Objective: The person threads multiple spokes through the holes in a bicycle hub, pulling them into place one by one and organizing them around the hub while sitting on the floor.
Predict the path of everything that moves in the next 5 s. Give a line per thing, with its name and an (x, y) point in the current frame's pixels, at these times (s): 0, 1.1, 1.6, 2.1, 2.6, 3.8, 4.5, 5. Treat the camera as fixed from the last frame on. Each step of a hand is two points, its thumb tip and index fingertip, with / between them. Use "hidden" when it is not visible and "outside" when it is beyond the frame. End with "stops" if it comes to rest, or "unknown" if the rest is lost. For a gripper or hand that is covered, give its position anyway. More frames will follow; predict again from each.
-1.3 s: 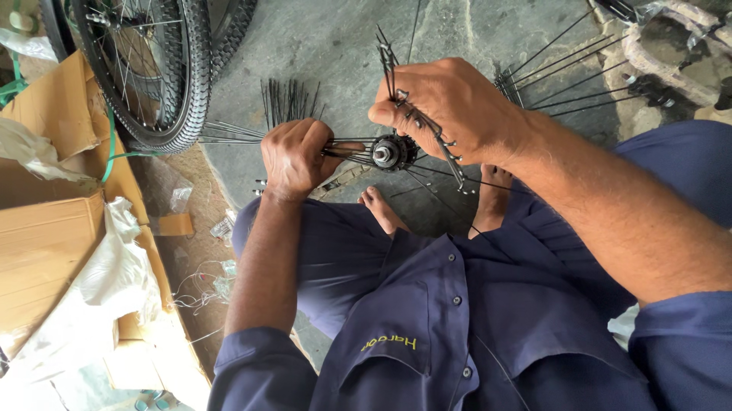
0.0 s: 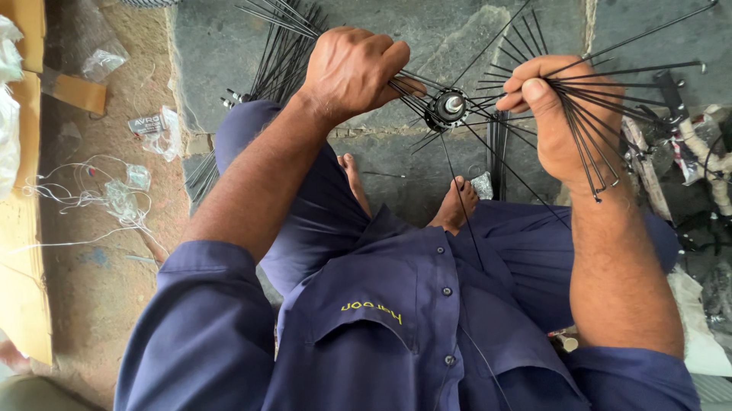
black bicycle hub with threaded spokes: (447, 108) (448, 99) (449, 99) (447, 97) (449, 93) (449, 92) (458, 87) (454, 76)
bunch of loose black spokes: (556, 88) (605, 71) (577, 51) (597, 67) (607, 57) (605, 76) (564, 78) (682, 105)
left hand: (426, 91)/(382, 67) (423, 80)/(383, 61) (427, 84)/(383, 61) (426, 82)/(382, 60) (425, 80)/(381, 55) (427, 77)/(382, 53) (433, 75)/(386, 50) (430, 61)/(386, 36)
right hand: (532, 78)/(522, 83) (586, 55)/(568, 63) (543, 34)/(538, 44) (574, 55)/(559, 60) (575, 56)/(556, 57) (595, 61)/(559, 81) (538, 61)/(517, 81) (682, 92)/(644, 88)

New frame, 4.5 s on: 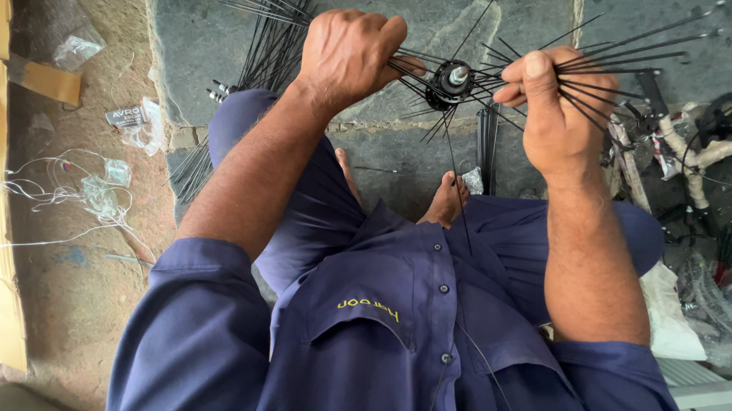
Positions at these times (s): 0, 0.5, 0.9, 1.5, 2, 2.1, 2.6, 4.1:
black bicycle hub with threaded spokes: (450, 85) (446, 74) (519, 83) (581, 105) (555, 102) (545, 102) (538, 87) (538, 98)
bunch of loose black spokes: (555, 75) (665, 102) outside (690, 131) (552, 80) (547, 87) (563, 105) outside
left hand: (425, 72)/(379, 47) (422, 58)/(379, 32) (519, 14)/(475, 18) (639, 30)/outside outside outside outside (599, 4)/outside
right hand: (530, 58)/(508, 78) (666, 89)/(629, 86) outside (712, 65)/(667, 39) (622, 58)/(498, 50) (610, 69)/(484, 65) (540, 100)/(527, 73) outside

